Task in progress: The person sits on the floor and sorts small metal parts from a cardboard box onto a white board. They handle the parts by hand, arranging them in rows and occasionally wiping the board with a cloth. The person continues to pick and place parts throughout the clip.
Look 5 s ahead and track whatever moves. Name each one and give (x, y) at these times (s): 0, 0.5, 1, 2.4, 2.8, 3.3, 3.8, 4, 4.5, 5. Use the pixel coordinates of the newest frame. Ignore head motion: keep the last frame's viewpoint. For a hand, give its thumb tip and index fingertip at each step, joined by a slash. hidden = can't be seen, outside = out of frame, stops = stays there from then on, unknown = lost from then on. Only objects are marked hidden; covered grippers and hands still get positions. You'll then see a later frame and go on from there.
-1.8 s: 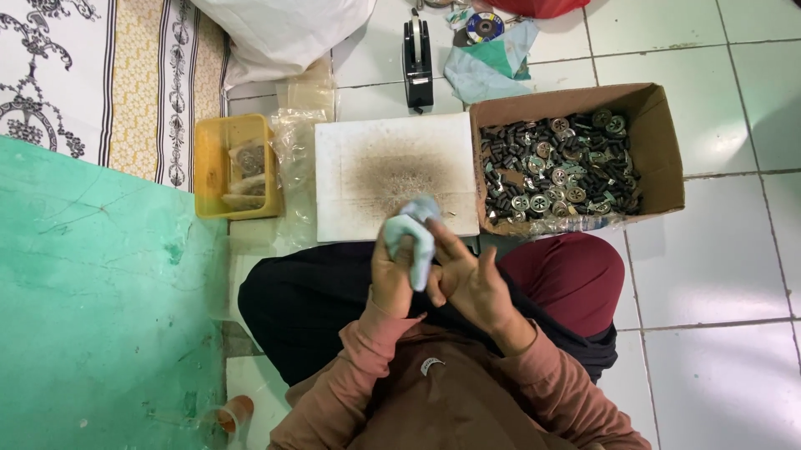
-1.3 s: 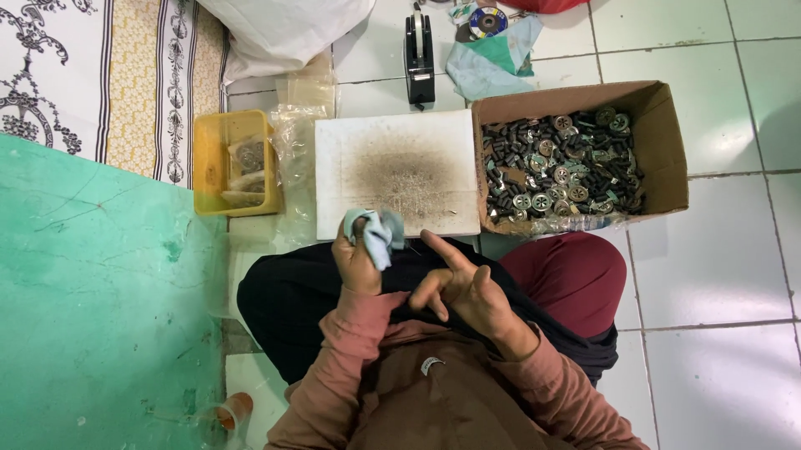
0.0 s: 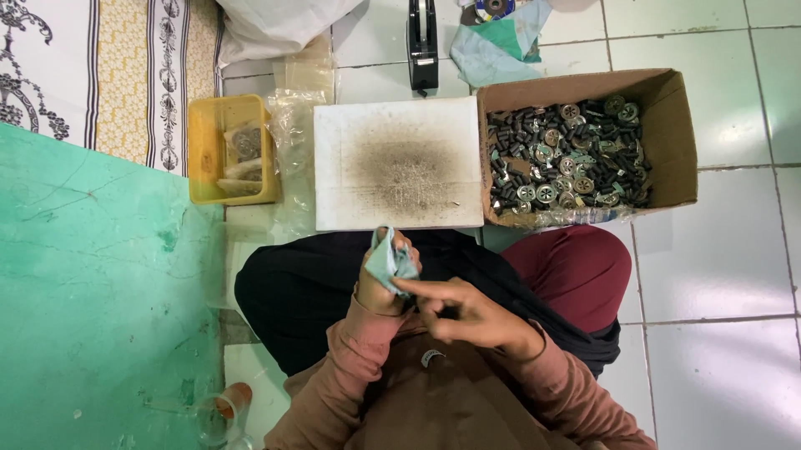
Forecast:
light blue and green cloth: (389, 261) (412, 245) (431, 249) (421, 263) (461, 269) (455, 283) (456, 288) (443, 275) (411, 246) (422, 250)
left hand: (385, 237)/(396, 249) (415, 231)/(420, 219) (436, 248)/(438, 213) (399, 233)/(417, 242) (472, 297)/(481, 253) (460, 273)/(470, 290) (462, 269)/(467, 290) (441, 254)/(458, 260) (381, 236)/(406, 207) (428, 253)/(428, 235)
right hand: (433, 324)/(398, 275) (513, 263)/(432, 240) (499, 270)/(429, 241) (490, 272)/(437, 314) (468, 279)/(482, 336) (459, 283)/(483, 332) (454, 289)/(477, 340) (471, 278)/(485, 341) (529, 266)/(509, 307) (517, 282)/(488, 330)

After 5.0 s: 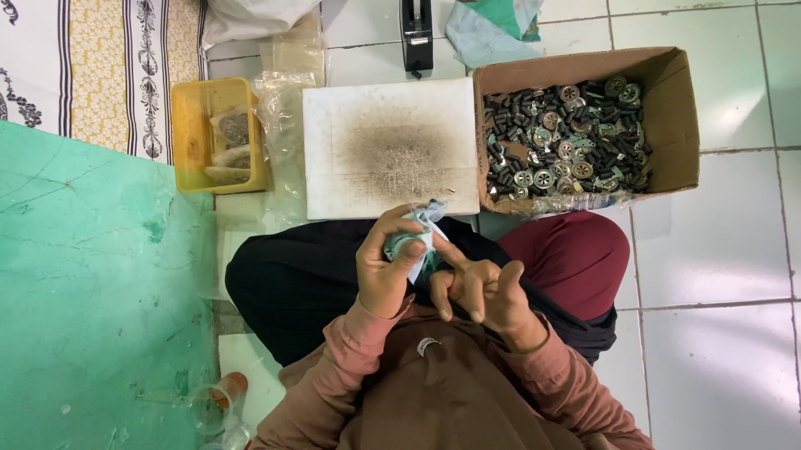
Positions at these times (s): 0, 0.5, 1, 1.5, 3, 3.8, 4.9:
light blue and green cloth: (417, 240) (412, 248) (414, 261) (413, 264) (407, 240) (414, 260) (423, 251)
left hand: (423, 243)/(423, 224) (392, 228)/(415, 232) (383, 227)/(406, 247) (387, 225)/(404, 242) (383, 213)/(403, 207) (393, 223)/(408, 242) (429, 232)/(434, 237)
right hand: (516, 273)/(485, 322) (407, 334)/(398, 331) (415, 326)/(429, 325) (455, 311)/(452, 324) (525, 292)/(451, 237) (431, 327)/(407, 303) (486, 299)/(440, 245)

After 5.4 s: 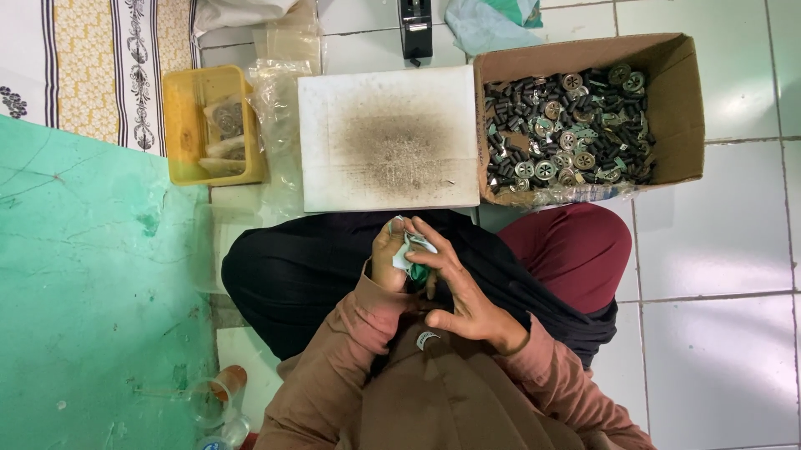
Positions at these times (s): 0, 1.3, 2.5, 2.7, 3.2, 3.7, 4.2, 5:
light blue and green cloth: (414, 256) (404, 229) (414, 259) (417, 261) (417, 231) (423, 258) (412, 233) (420, 226)
left hand: (397, 218)/(408, 233) (381, 205)/(405, 207) (397, 225)/(413, 243) (397, 225)/(415, 240) (397, 220)/(418, 216) (412, 235)/(432, 245) (380, 211)/(413, 209) (421, 236)/(423, 204)
right hand: (425, 322)/(404, 251) (517, 242)/(444, 214) (413, 307)/(409, 244) (425, 305)/(406, 247) (518, 260)/(428, 234) (482, 266)/(417, 242) (530, 245)/(443, 215) (544, 254)/(470, 194)

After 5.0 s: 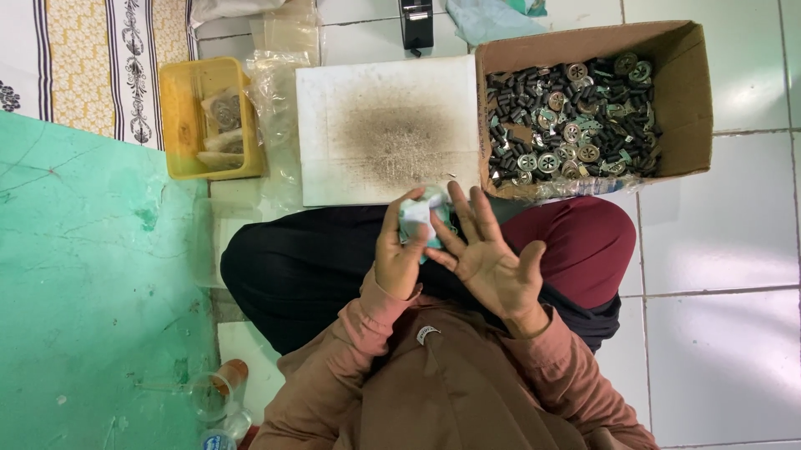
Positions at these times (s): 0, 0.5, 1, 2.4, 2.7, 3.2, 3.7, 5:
light blue and green cloth: (422, 221) (422, 240) (380, 210) (450, 214) (492, 156) outside stops
left hand: (422, 229)/(424, 197) (412, 217)/(423, 223) (359, 197)/(367, 191) (458, 222)/(452, 226) (477, 151)/(469, 140) (512, 98)/(518, 75) (496, 93)/(497, 69) (520, 131)/(538, 102)
right hand: (549, 248)/(472, 187) (490, 283)/(443, 199) (545, 223)/(464, 189) (439, 235)/(439, 206) (486, 164)/(487, 156) outside (485, 154)/(481, 121) (538, 151)/(534, 152)

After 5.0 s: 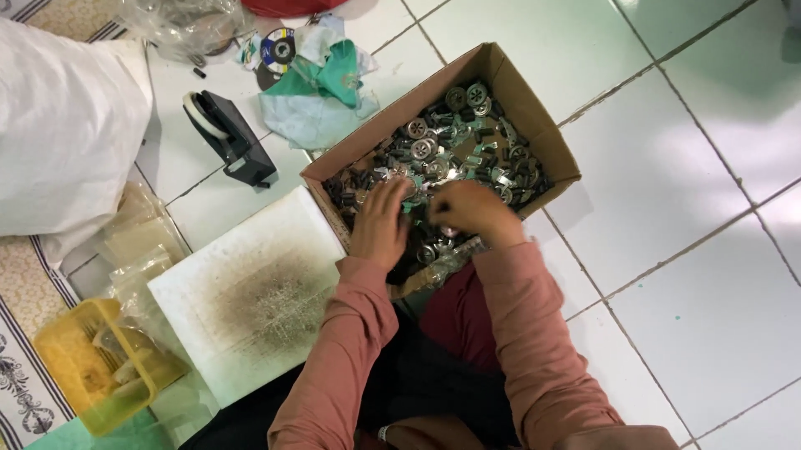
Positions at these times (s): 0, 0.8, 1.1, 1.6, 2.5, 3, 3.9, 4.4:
handful of small shiny metal parts: hidden hidden (403, 193) (387, 191) (390, 195) (388, 193) (405, 178) (387, 184)
left hand: (408, 215)/(410, 180) (426, 227)/(417, 212) (411, 197)/(409, 185) (395, 190)/(390, 172) (401, 196)/(398, 175) (397, 192)/(394, 172) (405, 186)/(400, 166) (385, 178)/(388, 158)
right hand: (438, 220)/(435, 217) (470, 166)/(470, 143) (450, 186)/(453, 181) (462, 160)/(458, 147) (444, 182)/(446, 160) (435, 185)/(436, 174) (429, 177)/(420, 153) (442, 160)/(432, 153)

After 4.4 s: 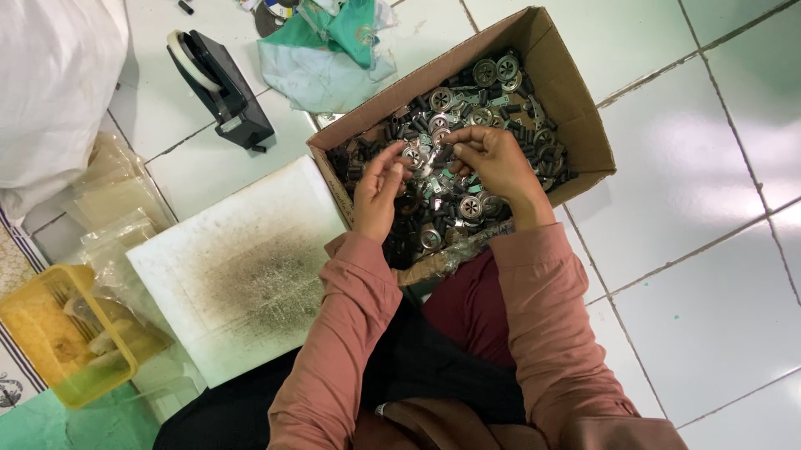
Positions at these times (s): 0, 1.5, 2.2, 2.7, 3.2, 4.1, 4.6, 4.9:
left hand: (399, 164)/(401, 142) (396, 165)/(409, 151) (398, 164)/(409, 149) (398, 165)/(409, 150) (400, 164)/(410, 149) (392, 162)/(411, 151) (390, 161)/(409, 148) (413, 176)/(409, 151)
right hand: (458, 148)/(448, 140) (461, 169)/(465, 158) (443, 184)/(435, 148) (453, 192)/(444, 156) (462, 178)/(457, 166) (422, 173)/(410, 156) (426, 157)/(417, 141) (471, 141)/(467, 121)

